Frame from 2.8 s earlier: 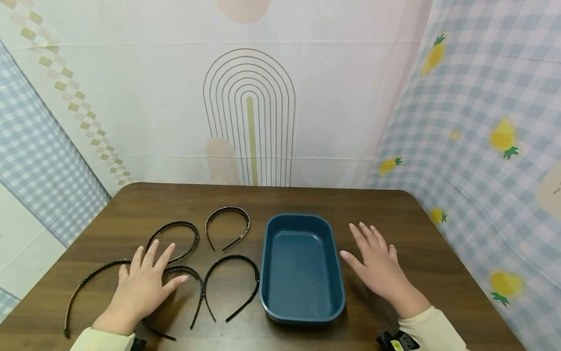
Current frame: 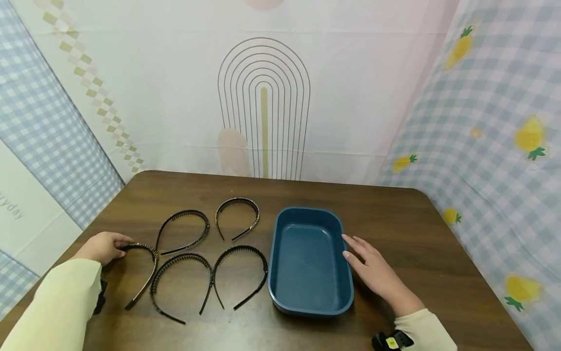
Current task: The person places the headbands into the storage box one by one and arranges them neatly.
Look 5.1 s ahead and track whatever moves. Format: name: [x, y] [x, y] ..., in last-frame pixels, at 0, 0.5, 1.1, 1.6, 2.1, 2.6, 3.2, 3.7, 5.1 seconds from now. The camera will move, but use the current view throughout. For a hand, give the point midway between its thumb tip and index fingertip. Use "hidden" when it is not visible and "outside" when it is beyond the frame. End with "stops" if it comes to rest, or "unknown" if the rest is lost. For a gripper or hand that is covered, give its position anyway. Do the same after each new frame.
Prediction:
black and gold toothed headband: hidden [135, 247] [122, 246] [147, 223] [178, 208] [212, 199] [251, 200] [278, 194] [313, 208]

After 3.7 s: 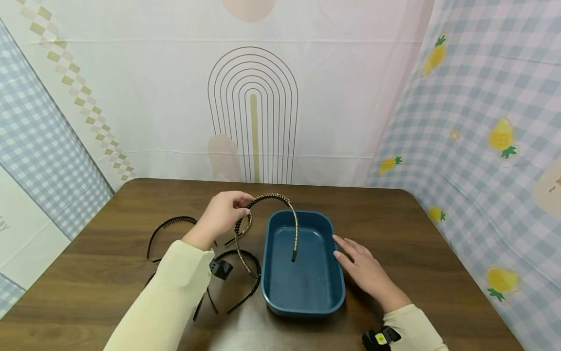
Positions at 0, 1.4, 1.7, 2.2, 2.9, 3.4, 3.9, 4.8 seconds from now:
black and gold toothed headband: [270, 196] [303, 210] [300, 216] [300, 224] [302, 232] [299, 242] stops
left hand: [253, 205] [291, 213] [289, 215] [293, 224] [296, 232] [297, 233] [301, 222] [270, 195]

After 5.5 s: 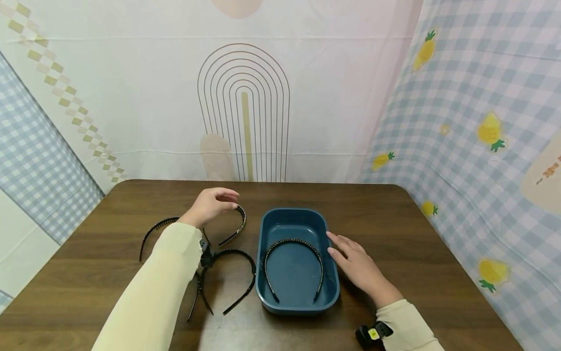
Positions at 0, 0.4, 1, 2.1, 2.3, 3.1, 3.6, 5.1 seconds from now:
thin dark toothed headband: [169, 220] [169, 220] [169, 220] [187, 219] [186, 218] [183, 218] [183, 218] [167, 202]
left hand: [240, 201] [226, 206] [207, 215] [189, 219] [188, 220] [186, 224] [184, 224] [168, 203]

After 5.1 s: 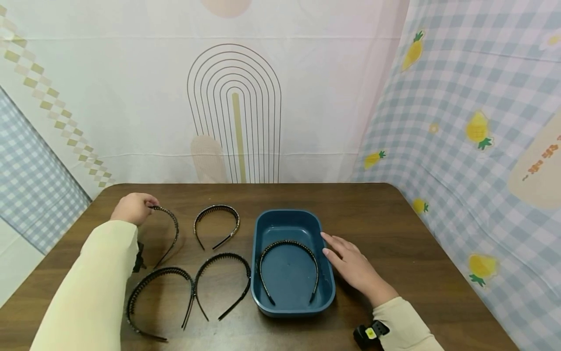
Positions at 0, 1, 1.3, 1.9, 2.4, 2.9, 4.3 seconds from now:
thin dark toothed headband: [158, 208] [175, 187] [182, 182] [196, 174] [211, 175] [229, 178] [276, 199]
left hand: [158, 207] [170, 191] [175, 187] [189, 180] [203, 182] [221, 185] [270, 202]

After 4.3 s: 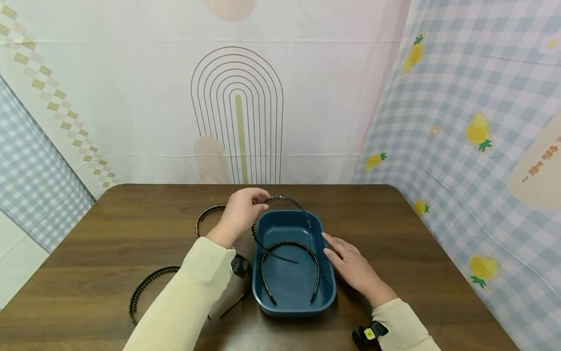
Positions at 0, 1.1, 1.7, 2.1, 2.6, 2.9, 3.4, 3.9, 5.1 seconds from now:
thin dark toothed headband: [277, 199] [294, 223] [294, 236] [293, 238] [294, 239] [289, 247] stops
left hand: [272, 202] [291, 225] [295, 236] [295, 237] [293, 240] [293, 238] [300, 229] [291, 212] [245, 213]

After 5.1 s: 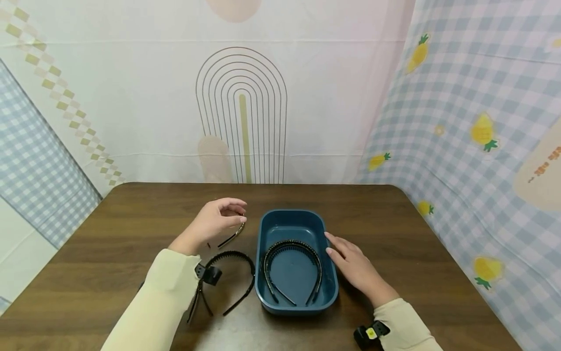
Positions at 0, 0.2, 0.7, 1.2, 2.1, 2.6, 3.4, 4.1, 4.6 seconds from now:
black toothed headband: [142, 286] [142, 286] [142, 286] [142, 286] [142, 286] [142, 286] [166, 269] [164, 266] [164, 256]
left hand: [248, 211] [240, 215] [222, 227] [202, 243] [175, 260] [169, 268] [164, 273] [162, 269] [163, 260]

